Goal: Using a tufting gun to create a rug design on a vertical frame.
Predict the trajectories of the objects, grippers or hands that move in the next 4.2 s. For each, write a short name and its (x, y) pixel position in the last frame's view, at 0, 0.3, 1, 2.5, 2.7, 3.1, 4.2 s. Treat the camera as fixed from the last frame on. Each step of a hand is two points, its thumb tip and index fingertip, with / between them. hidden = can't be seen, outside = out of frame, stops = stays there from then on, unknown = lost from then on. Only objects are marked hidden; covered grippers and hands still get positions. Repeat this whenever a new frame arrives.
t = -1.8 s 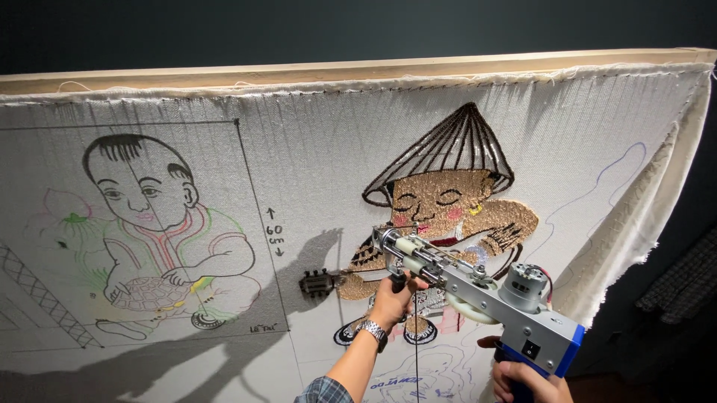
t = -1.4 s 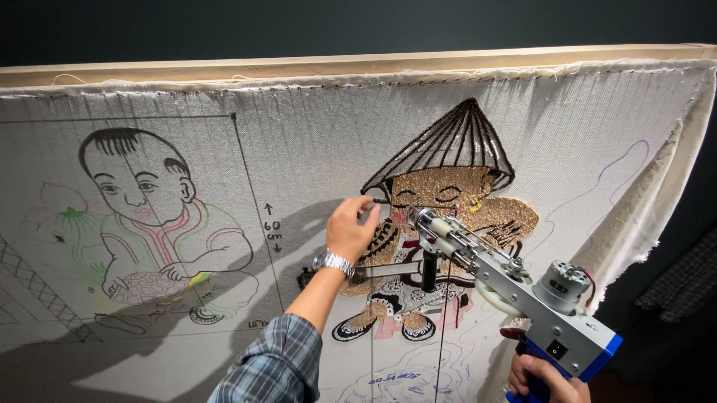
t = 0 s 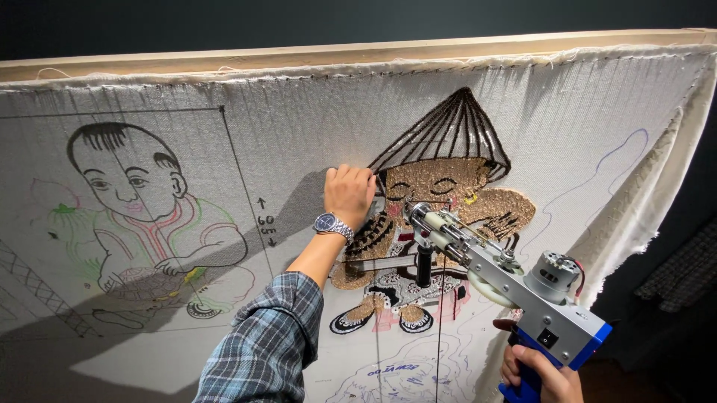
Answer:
left hand: (376, 178)/(369, 177) (371, 178)/(365, 180) (374, 176)/(367, 177) (369, 176)/(363, 178) (372, 177)/(365, 178) (371, 176)/(367, 174) (396, 265)/(395, 248)

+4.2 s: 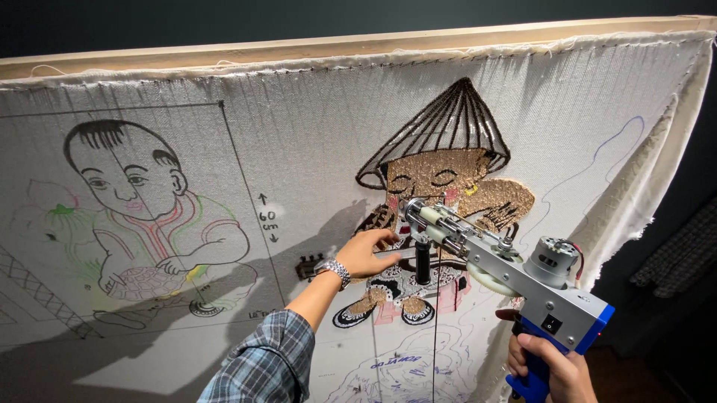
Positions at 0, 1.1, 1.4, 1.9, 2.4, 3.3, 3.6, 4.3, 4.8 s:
silver and blue tufting gun: (518, 280) (478, 245) (472, 239) (467, 233) (461, 230) (434, 225) stops
left hand: (398, 258)/(396, 241) (409, 236)/(408, 237) (405, 234)/(402, 238) (399, 234)/(394, 239) (394, 233)/(393, 237) (381, 212)/(373, 221) (373, 209)/(365, 225) stops
right hand: (525, 337)/(507, 320) (483, 303)/(462, 288) (474, 295)/(453, 282) (469, 289)/(447, 276) (463, 284)/(441, 272) (417, 270)/(408, 264) (414, 276)/(409, 274) stops

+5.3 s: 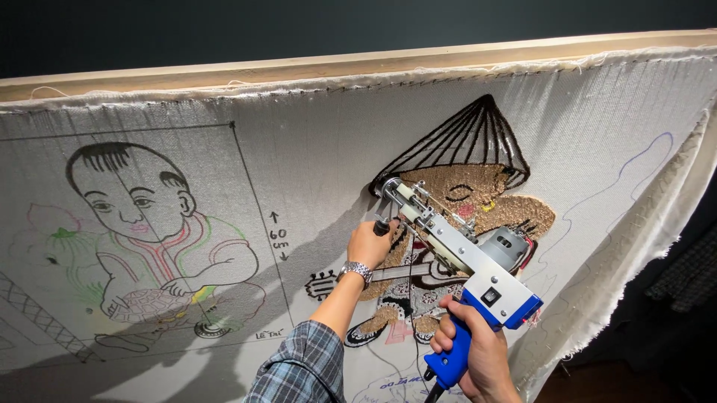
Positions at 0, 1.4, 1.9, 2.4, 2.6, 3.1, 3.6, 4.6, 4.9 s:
silver and blue tufting gun: (465, 252) (474, 248) (490, 255) (534, 267) (542, 267) (563, 275) (569, 276) stops
left hand: (397, 224)/(386, 243) (400, 221)/(390, 242) (416, 237)/(407, 235) (460, 248)/(456, 248) (467, 252)/(461, 247) (390, 196)/(379, 194) (393, 206)/(388, 207) (398, 181)/(395, 185) (399, 191)/(396, 197)
right hand: (455, 305)/(443, 304) (463, 301)/(447, 303) (490, 314)/(462, 303) (548, 336)/(512, 317) (561, 339)/(522, 318) (575, 344)/(537, 324) (582, 345)/(545, 325) stops

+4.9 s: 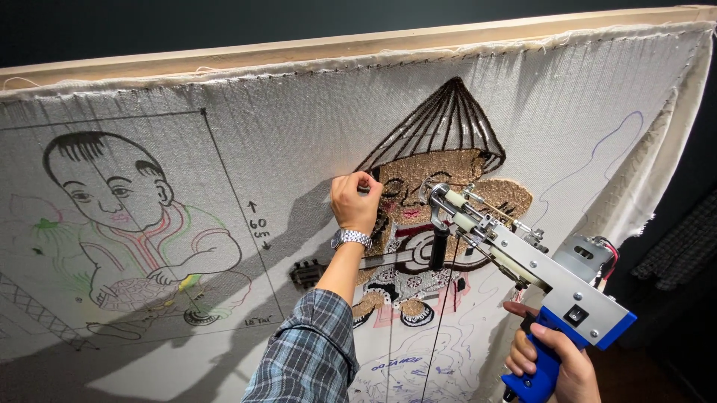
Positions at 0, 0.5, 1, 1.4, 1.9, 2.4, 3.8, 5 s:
left hand: (372, 179)/(369, 185) (373, 173)/(367, 174) (374, 178)/(371, 184) (377, 176)/(370, 178) (372, 174)/(369, 180) (379, 176)/(371, 179) (374, 172)/(372, 178) (370, 168)/(366, 168)

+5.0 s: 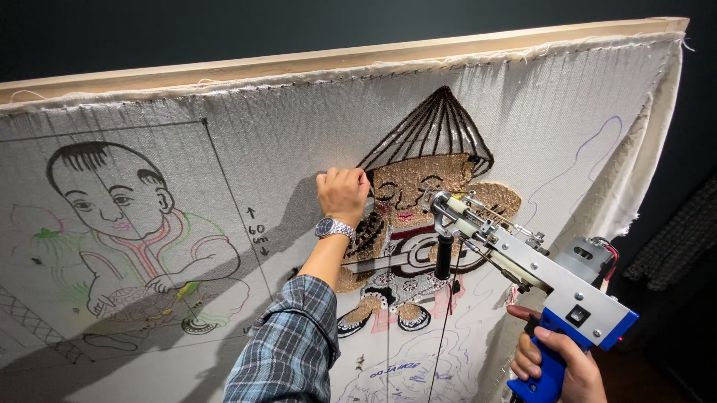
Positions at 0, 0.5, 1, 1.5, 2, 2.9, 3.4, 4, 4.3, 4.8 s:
silver and blue tufting gun: (534, 265) (535, 265) (536, 268) (532, 268) (527, 275) (426, 272) (361, 302) (363, 308) (366, 309) (370, 305)
left hand: (365, 174)/(361, 175) (367, 176)/(360, 175) (376, 175)/(364, 175) (383, 169)/(367, 170) (420, 250)/(414, 246) (359, 277)/(359, 287) (313, 324)/(314, 335) (309, 331)/(313, 342) (309, 333)/(313, 341) (315, 328)/(318, 334)
right hand: (543, 329)/(515, 311) (544, 330)/(515, 311) (543, 333)/(516, 315) (539, 334)/(512, 317) (536, 343)/(508, 320) (468, 307)/(451, 314) (396, 214)/(387, 201) (364, 202)/(367, 174) (366, 204)/(367, 177) (394, 238)/(393, 223)

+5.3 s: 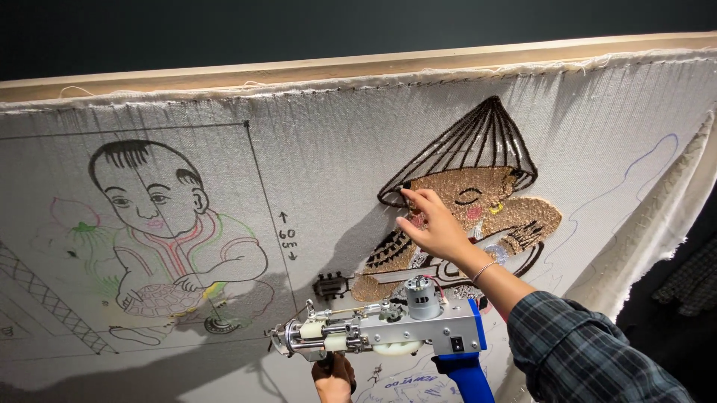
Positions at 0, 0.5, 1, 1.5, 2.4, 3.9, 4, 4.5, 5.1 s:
silver and blue tufting gun: (398, 330) (393, 334) (398, 329) (401, 312) (521, 287) (509, 305) (509, 305) (509, 305) (523, 283)
left hand: (339, 351)/(341, 359) (338, 353)/(340, 364) (343, 349)/(346, 360) (344, 336)/(345, 339) (444, 262)/(442, 267) (437, 279)/(436, 280) (437, 280)/(436, 282) (438, 281)/(438, 285) (445, 257)/(448, 261)
right hand: (399, 223)/(402, 193) (393, 221)/(399, 191) (410, 237)/(406, 226) (489, 318)/(450, 319) (538, 339)/(539, 331) (527, 362)/(524, 346) (527, 362)/(524, 348) (526, 364)/(526, 349) (539, 339)/(534, 329)

